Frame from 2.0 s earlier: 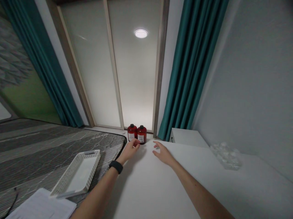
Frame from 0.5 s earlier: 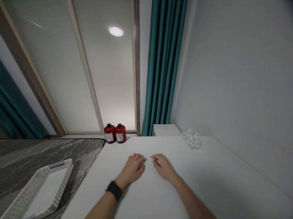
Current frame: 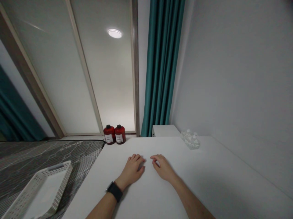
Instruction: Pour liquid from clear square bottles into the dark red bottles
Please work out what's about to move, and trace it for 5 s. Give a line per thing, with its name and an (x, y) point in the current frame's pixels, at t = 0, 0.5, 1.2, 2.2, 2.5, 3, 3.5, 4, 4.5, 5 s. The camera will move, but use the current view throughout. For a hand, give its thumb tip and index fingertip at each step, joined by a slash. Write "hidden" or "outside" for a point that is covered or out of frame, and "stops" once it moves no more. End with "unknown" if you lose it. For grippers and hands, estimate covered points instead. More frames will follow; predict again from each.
clear square bottle: (194, 142) (194, 142) (194, 142) (194, 142) (194, 142) (194, 142) (194, 142) (192, 143) (191, 144) (171, 158)
clear square bottle: (187, 136) (187, 136) (187, 136) (187, 136) (187, 136) (187, 136) (187, 136) (184, 137) (182, 138) (160, 151)
right hand: (154, 162)/(150, 159) (154, 162)/(150, 160) (154, 163)/(149, 160) (154, 164)/(149, 161) (154, 165)/(149, 161) (154, 165)/(149, 161) (157, 158)/(153, 154) (182, 131)/(183, 127) (183, 136)/(183, 132) (162, 144)/(160, 145)

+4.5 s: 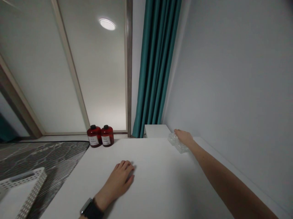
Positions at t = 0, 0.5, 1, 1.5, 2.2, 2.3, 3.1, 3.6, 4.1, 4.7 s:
dark red bottle with white label: (95, 136) (95, 136) (95, 136) (95, 136) (95, 136) (95, 136) (95, 136) (95, 136) (93, 139) (92, 153)
dark red bottle with white label: (107, 136) (107, 136) (107, 136) (107, 136) (107, 136) (107, 136) (107, 136) (107, 136) (107, 140) (107, 151)
clear square bottle: (182, 146) (162, 162) (157, 164) (156, 164) (161, 160) stops
clear square bottle: (174, 139) (151, 155) (146, 156) (146, 156) (156, 148) stops
left hand: (131, 176)/(135, 171) (132, 175)/(136, 165) (135, 175)/(139, 157) (142, 163)/(139, 149) (152, 159)/(153, 144) (150, 159)/(151, 147) (96, 163)/(100, 160) (91, 167)/(95, 164) (91, 163)/(95, 161) (91, 159)/(82, 151)
right hand: (175, 137)/(175, 133) (153, 147)/(151, 147) (162, 146)/(160, 140) (160, 171)/(157, 151) (161, 167)/(160, 149) (162, 166)/(162, 148) (123, 167)/(117, 160) (95, 129)/(93, 128) (91, 130)/(94, 128) (90, 142)/(90, 141)

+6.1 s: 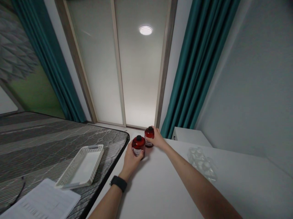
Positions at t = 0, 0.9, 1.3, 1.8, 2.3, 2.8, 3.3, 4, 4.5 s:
dark red bottle with white label: (139, 147) (152, 160) (163, 168) (175, 168) (172, 170) (171, 169) (168, 163) (137, 142) (137, 142)
left hand: (142, 150)/(136, 139) (154, 165)/(151, 148) (167, 179)/(163, 155) (174, 179)/(177, 155) (171, 183)/(172, 160) (171, 183)/(172, 160) (167, 174)/(166, 155) (142, 145)/(134, 136) (148, 152)/(150, 149)
right hand: (146, 139)/(150, 126) (169, 171)/(172, 153) (180, 167)/(172, 160) (187, 164)/(181, 163) (184, 163)/(186, 170) (182, 164)/(182, 168) (182, 164)/(178, 158) (171, 172)/(168, 159) (171, 171)/(168, 159)

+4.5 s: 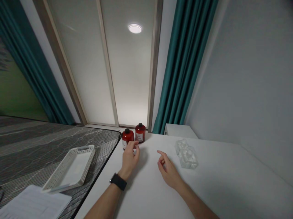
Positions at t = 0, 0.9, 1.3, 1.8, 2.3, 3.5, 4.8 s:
dark red bottle with white label: (141, 133) (139, 134) (143, 142) (159, 158) (162, 159) (159, 157) (158, 158)
black bottle cap: (141, 125) (140, 125) (143, 132) (160, 150) (168, 152) (170, 154) (169, 156)
left hand: (137, 147)/(139, 144) (133, 143)/(136, 141) (138, 146)/(138, 139) (161, 170)/(155, 145) (159, 168)/(159, 148) (155, 166)/(157, 148) (157, 168)/(158, 149)
right hand: (159, 162)/(156, 152) (138, 128)/(141, 124) (142, 137)/(143, 132) (156, 156)/(159, 148) (163, 156)/(165, 147) (167, 155)/(165, 153) (166, 157)/(163, 156)

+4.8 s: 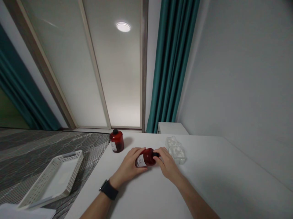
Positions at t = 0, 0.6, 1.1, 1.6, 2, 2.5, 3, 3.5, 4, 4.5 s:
dark red bottle with white label: (146, 158) (149, 161) (148, 162) (145, 165) (145, 160) (146, 160) (147, 160) (146, 160) (144, 157) (142, 157)
black bottle cap: (156, 155) (160, 158) (160, 160) (159, 163) (156, 157) (158, 157) (158, 156) (158, 156) (161, 152) (159, 157)
left hand: (146, 168)/(147, 148) (148, 170)/(149, 151) (150, 172)/(149, 153) (148, 177)/(150, 157) (148, 171)/(146, 151) (148, 172)/(147, 152) (148, 171)/(147, 151) (148, 170)/(146, 151) (146, 165)/(143, 149) (145, 162)/(141, 146)
right hand: (155, 156)/(152, 156) (157, 154)/(156, 156) (155, 153)/(159, 164) (153, 160)/(158, 167) (156, 162)/(151, 157) (157, 158)/(154, 149) (157, 160)/(154, 149) (158, 158)/(154, 149) (160, 155)/(156, 151) (160, 160)/(159, 158)

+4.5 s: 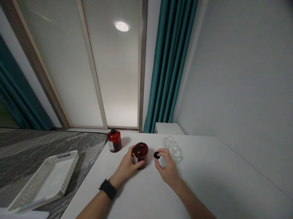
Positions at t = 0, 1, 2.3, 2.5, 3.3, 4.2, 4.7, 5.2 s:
dark red bottle with white label: (140, 156) (140, 155) (133, 148) stops
black bottle cap: (157, 155) (186, 162) stops
clear square bottle: (175, 155) (175, 155) (156, 158) stops
left hand: (142, 160)/(139, 145) (142, 158)/(139, 145) (136, 150)/(128, 140) (135, 150)/(127, 139) (154, 160)/(156, 150) (155, 156)/(156, 157) (155, 156)/(156, 156) (154, 156)/(153, 155)
right hand: (157, 158)/(156, 156) (187, 164)/(184, 158) (155, 157)/(156, 151) (154, 158)/(155, 150) (156, 167)/(158, 145) (156, 171)/(157, 145) (155, 171)/(157, 145) (153, 170)/(157, 146)

